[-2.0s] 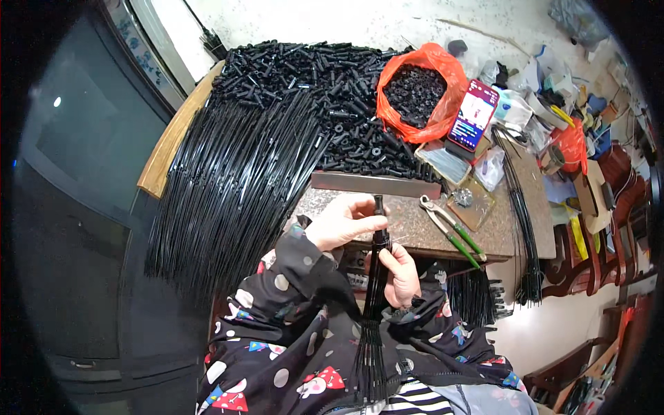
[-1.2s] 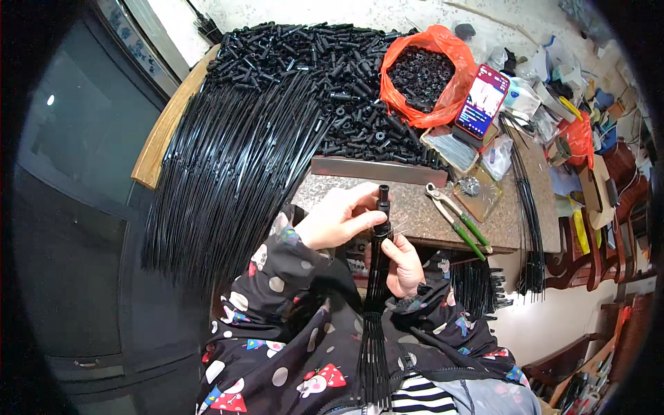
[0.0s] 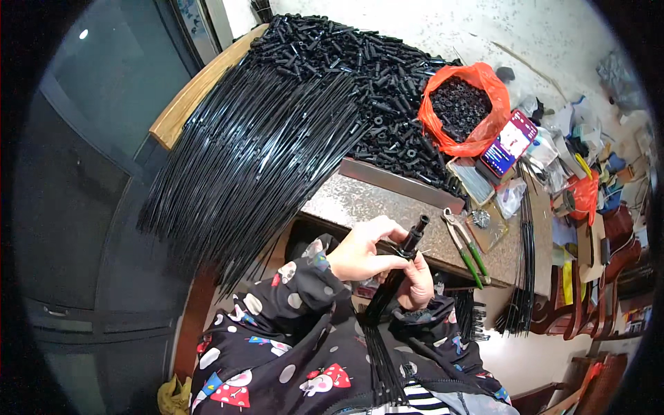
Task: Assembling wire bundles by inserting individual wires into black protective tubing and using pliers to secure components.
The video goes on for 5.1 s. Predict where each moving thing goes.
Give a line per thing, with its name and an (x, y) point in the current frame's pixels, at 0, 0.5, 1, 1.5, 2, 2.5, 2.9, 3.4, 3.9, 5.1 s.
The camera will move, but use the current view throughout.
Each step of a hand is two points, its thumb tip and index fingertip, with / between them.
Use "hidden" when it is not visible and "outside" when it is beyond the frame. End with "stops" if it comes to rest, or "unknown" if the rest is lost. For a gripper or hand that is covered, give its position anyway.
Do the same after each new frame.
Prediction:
bundle of black umbrella ribs with plastic tube: (384, 295) (388, 295) (407, 256) (382, 234) (392, 239) (383, 234) (385, 232) (401, 225) (410, 215) (386, 211)
green-handled pliers: (464, 244) (464, 244) (464, 244) (464, 244) (464, 244) (464, 244) (464, 244) (464, 244) (444, 244) (410, 287)
left hand: (411, 275)/(414, 252) (394, 278)/(400, 272) (385, 248)/(407, 211) (397, 266)/(396, 250) (405, 268)/(411, 244) (401, 265)/(404, 256) (407, 268)/(404, 260) (418, 246)/(419, 237) (435, 268)/(436, 197) (424, 259)/(422, 193)
right hand: (416, 272)/(408, 259) (405, 286)/(392, 281) (419, 254)/(424, 245) (387, 273)/(393, 263) (398, 263)/(415, 255) (392, 264)/(420, 248) (394, 266)/(404, 241) (431, 278)/(441, 272) (443, 286)/(444, 273) (428, 327)/(425, 305)

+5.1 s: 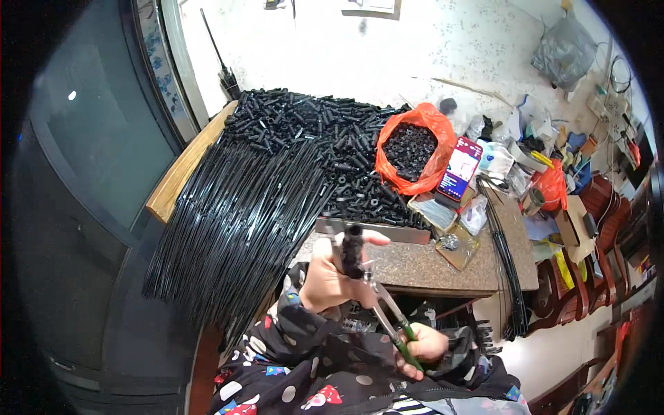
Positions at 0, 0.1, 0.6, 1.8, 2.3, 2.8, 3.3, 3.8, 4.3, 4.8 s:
bundle of black umbrella ribs with plastic tube: (351, 257) (362, 241) (357, 248) (342, 254) (320, 245) (329, 242) (320, 244) (329, 248) (354, 252) (353, 255)
green-handled pliers: (393, 320) (401, 312) (399, 312) (394, 305) (423, 274) (403, 280) (384, 289) (391, 282) (410, 284) (398, 311)
left hand: (388, 289)/(379, 237) (401, 299)/(393, 239) (401, 308)/(393, 244) (393, 281)/(384, 254) (358, 271)/(346, 262) (347, 276)/(356, 264) (359, 263)/(354, 257) (377, 283)/(360, 262) (403, 304)/(384, 261) (406, 297)/(384, 274)
right hand: (416, 350)/(409, 332) (415, 346)/(410, 317) (414, 356)/(406, 333) (402, 335)/(399, 322) (438, 335)/(430, 312) (452, 320)/(444, 305) (413, 327)/(413, 299) (424, 320)/(427, 292) (436, 315)/(438, 286) (416, 350)/(391, 327)

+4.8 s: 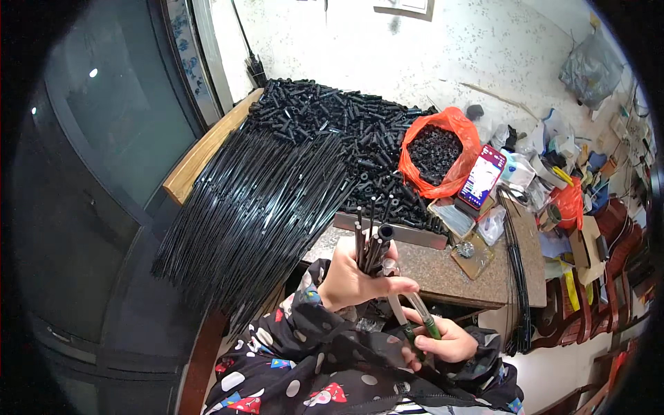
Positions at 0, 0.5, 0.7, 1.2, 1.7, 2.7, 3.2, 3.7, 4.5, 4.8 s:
bundle of black umbrella ribs with plastic tube: (373, 251) (359, 251) (353, 255) (362, 264) (364, 270) (428, 286) (361, 248) (383, 262) (376, 257) (373, 262)
green-handled pliers: (411, 311) (408, 292) (478, 242) (439, 247) (492, 239) (496, 265) (457, 279) (424, 321) (414, 315) (421, 313)
left hand: (421, 298)/(402, 273) (402, 284)/(393, 252) (396, 290)/(389, 253) (399, 300)/(391, 265) (397, 302)/(391, 280) (455, 315)/(446, 263) (408, 299)/(407, 243) (422, 296)/(416, 274) (423, 300)/(409, 278) (430, 303)/(410, 279)
right hand: (424, 352)/(402, 327) (402, 329)/(400, 328) (471, 278)/(474, 271) (461, 271)/(463, 268) (480, 264)/(487, 259) (445, 307)/(456, 292) (443, 322)/(440, 318) (439, 352)/(416, 332) (423, 340)/(415, 316) (425, 341)/(422, 309)

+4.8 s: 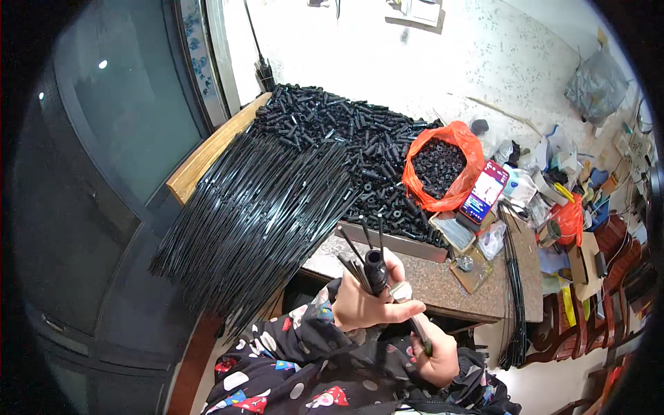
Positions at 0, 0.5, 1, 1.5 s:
bundle of black umbrella ribs with plastic tube: (371, 274) (372, 273) (339, 272) (307, 266)
green-handled pliers: (417, 326) (414, 326) (439, 281) (446, 283)
left hand: (426, 318)/(407, 293) (421, 315)/(407, 296) (377, 296)/(366, 284) (200, 218)/(222, 234)
right hand: (419, 354)/(418, 322) (416, 354)/(417, 322) (440, 317)/(450, 308) (447, 317)/(463, 297)

